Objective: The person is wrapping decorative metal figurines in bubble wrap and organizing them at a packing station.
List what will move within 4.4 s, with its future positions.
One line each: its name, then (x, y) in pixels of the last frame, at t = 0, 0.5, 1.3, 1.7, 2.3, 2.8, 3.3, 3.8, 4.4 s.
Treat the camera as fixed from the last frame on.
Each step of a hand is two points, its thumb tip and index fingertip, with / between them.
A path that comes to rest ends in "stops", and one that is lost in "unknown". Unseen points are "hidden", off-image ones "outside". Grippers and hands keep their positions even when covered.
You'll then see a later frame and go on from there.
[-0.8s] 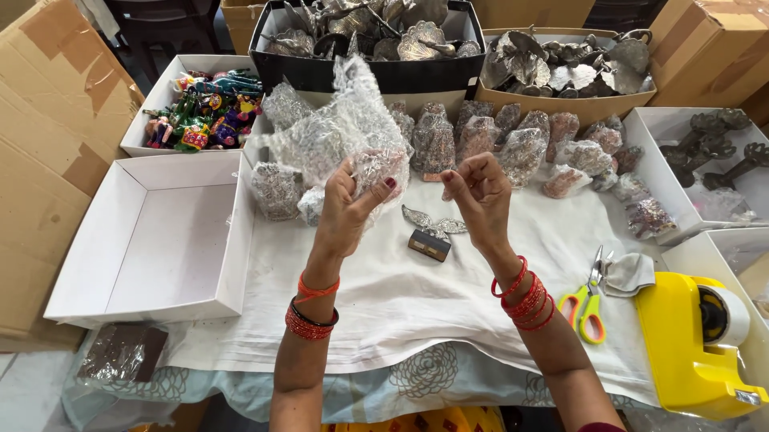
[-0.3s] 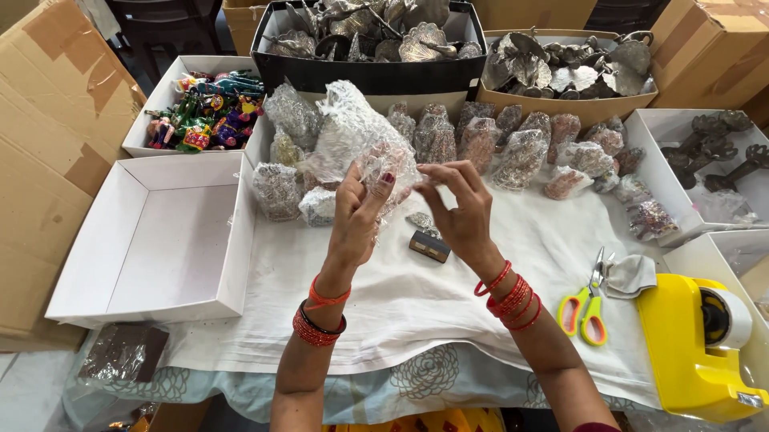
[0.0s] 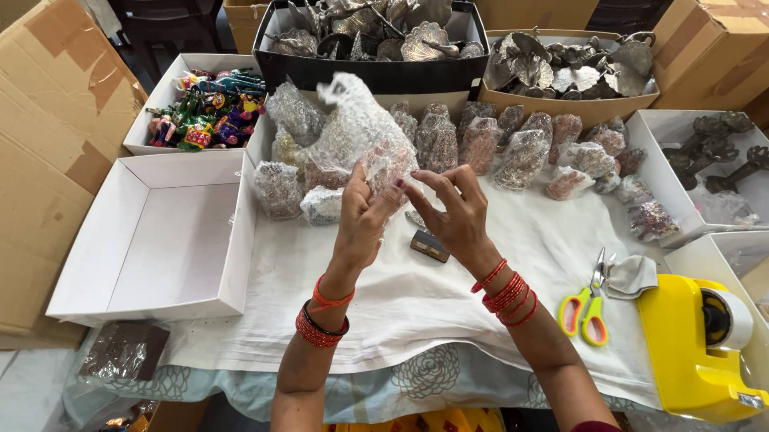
sheet of bubble wrap: (363, 142) (371, 144) (378, 144) (370, 152) (377, 154) (353, 142) (354, 145) (359, 152) (363, 139)
small piece of clear tape: hidden hidden hidden hidden hidden (460, 153) (454, 163) (487, 174) (496, 159)
left hand: (398, 184)/(388, 154) (404, 204)/(385, 150) (412, 199)/(394, 156) (409, 203)/(383, 152) (403, 209)/(407, 186) (353, 179)/(354, 170) (358, 170)/(344, 150) (346, 153)/(372, 142) (363, 155)/(381, 146)
right hand: (406, 192)/(419, 173) (410, 185)/(425, 167) (415, 187)/(420, 176) (415, 190)/(420, 179) (448, 162)/(452, 162) (476, 156)/(473, 158) (467, 166)/(471, 134) (503, 171)/(502, 154) (522, 175)/(514, 147)

